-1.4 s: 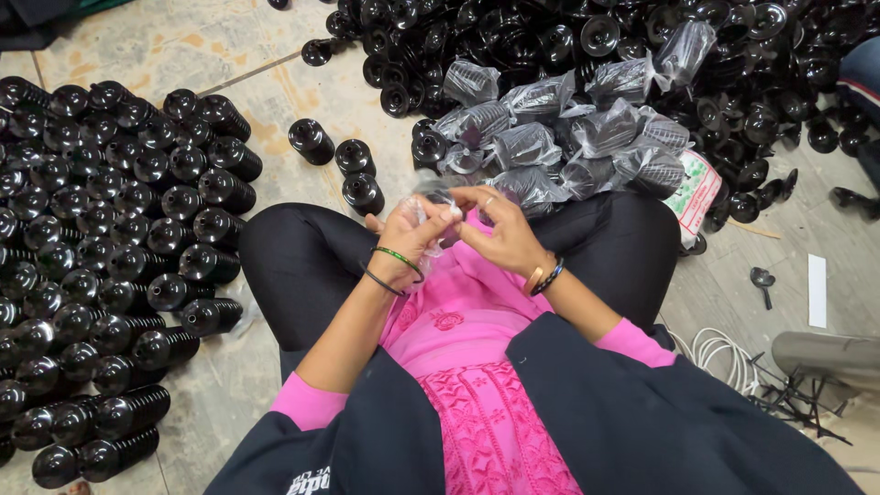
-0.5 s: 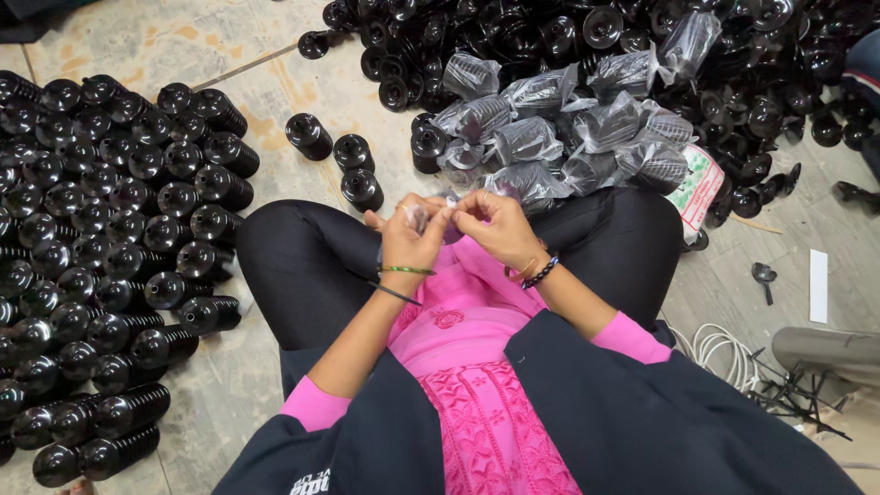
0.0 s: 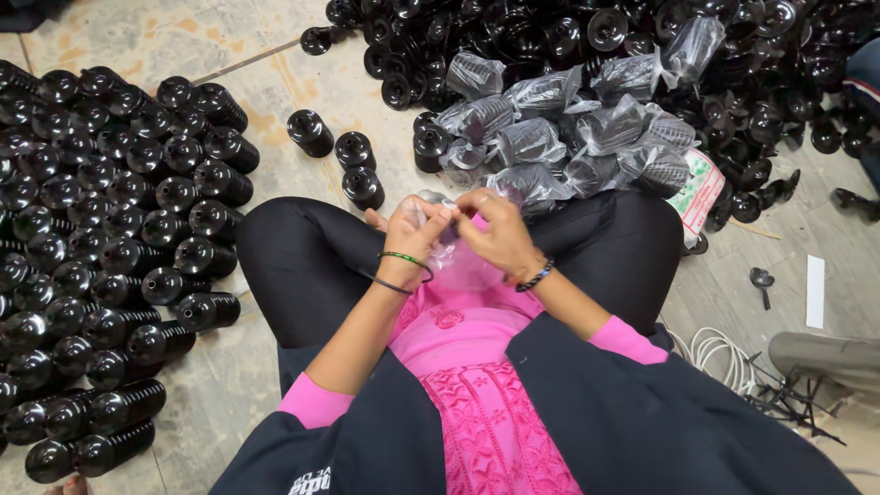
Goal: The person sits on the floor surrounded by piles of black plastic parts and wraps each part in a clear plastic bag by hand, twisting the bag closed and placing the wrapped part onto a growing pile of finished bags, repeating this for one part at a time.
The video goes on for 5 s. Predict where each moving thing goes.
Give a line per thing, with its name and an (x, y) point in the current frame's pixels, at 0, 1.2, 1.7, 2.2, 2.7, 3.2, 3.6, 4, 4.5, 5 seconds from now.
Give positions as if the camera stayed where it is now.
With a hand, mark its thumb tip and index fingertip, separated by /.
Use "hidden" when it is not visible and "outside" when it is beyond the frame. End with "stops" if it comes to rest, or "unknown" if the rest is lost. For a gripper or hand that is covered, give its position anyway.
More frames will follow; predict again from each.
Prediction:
black ribbed part wrapped in a clear bag: (444, 231) (480, 214) (458, 198) (479, 244) (458, 239) (458, 259) (455, 225) (453, 226) (452, 230) (457, 210)
left hand: (441, 212)/(437, 216) (465, 211)/(464, 206) (425, 188)/(422, 198) (462, 226)/(453, 227) (447, 208)/(436, 213) (451, 213)/(442, 216) (453, 212)/(442, 212) (455, 214)/(445, 214) (451, 205)/(441, 208) (458, 233)/(452, 226)
right hand: (457, 216)/(457, 207) (504, 179)/(499, 153) (493, 188)/(492, 183) (472, 199)/(468, 198) (457, 217)/(460, 215) (463, 222)/(464, 224) (466, 216)/(467, 210) (465, 222)/(471, 220) (460, 229)/(459, 217) (458, 233)/(467, 223)

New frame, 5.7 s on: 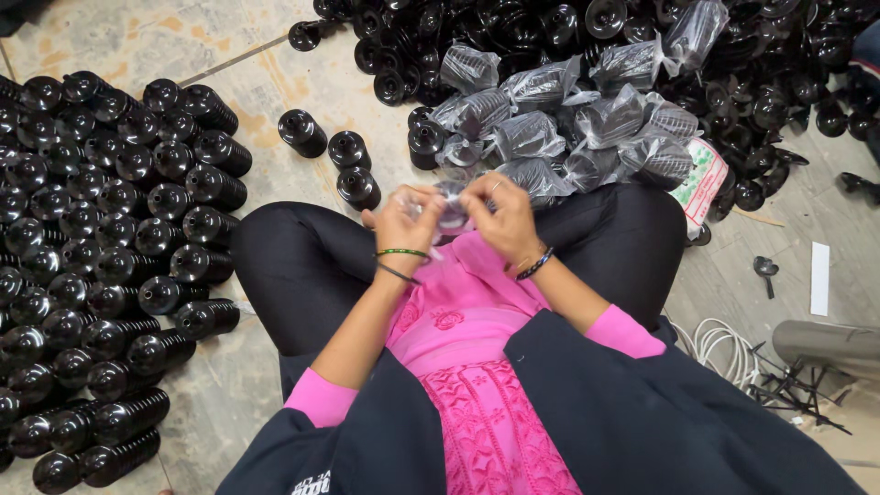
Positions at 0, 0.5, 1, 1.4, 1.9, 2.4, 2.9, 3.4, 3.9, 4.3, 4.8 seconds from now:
black ribbed part wrapped in a clear bag: (451, 212) (451, 220) (448, 219) (438, 252) (452, 226) (446, 211) (461, 194) (576, 101) (555, 102) stops
black ribbed plastic part: (357, 187) (357, 187) (357, 187) (357, 187) (357, 187) (357, 187) (357, 187) (364, 191) (425, 196) (423, 187) (423, 187)
clear plastic bag: hidden hidden hidden hidden hidden hidden hidden (352, 232) (411, 247) (430, 248) (429, 260)
left hand: (437, 202)/(431, 205) (450, 202)/(441, 206) (445, 210)/(435, 210) (446, 210)/(438, 211) (448, 217)/(440, 214) (445, 212)/(441, 211) (440, 210)/(427, 216) (377, 184)/(343, 182) (402, 163)/(420, 167) (386, 170)/(403, 175) (418, 193)/(418, 183)
right hand: (467, 198)/(469, 198) (464, 211)/(462, 205) (457, 216)/(456, 211) (458, 222)/(461, 220) (463, 214)/(462, 208) (460, 215)/(469, 214) (484, 190)/(491, 194) (439, 158)/(448, 145) (447, 197)/(440, 184) (440, 192)/(435, 184) (459, 200)/(458, 171)

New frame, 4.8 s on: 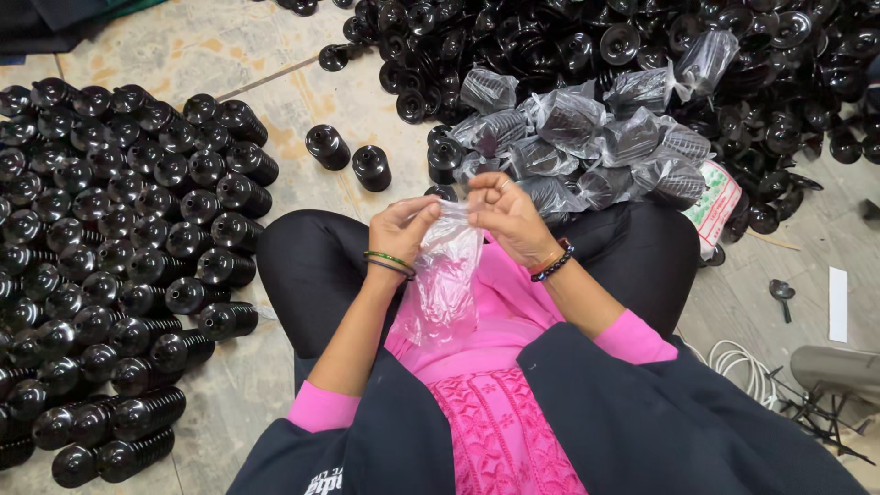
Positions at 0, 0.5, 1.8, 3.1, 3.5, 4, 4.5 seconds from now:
black ribbed plastic part: (440, 199) (440, 199) (440, 199) (454, 252) (462, 241) (466, 221) (468, 233)
clear plastic bag: (444, 272) (442, 265) (453, 236) (455, 248) (461, 236) (465, 221) (468, 231)
left hand: (436, 207)/(435, 198) (443, 216)/(448, 228) (428, 202)/(426, 213) (459, 211)/(454, 216) (466, 220)/(455, 222) (453, 218)/(444, 223) (466, 228)/(455, 229)
right hand: (475, 215)/(475, 186) (472, 206)/(469, 218) (460, 202)/(465, 204) (476, 216)/(477, 209) (472, 226)/(465, 199) (468, 234)/(473, 235) (477, 230)/(479, 227)

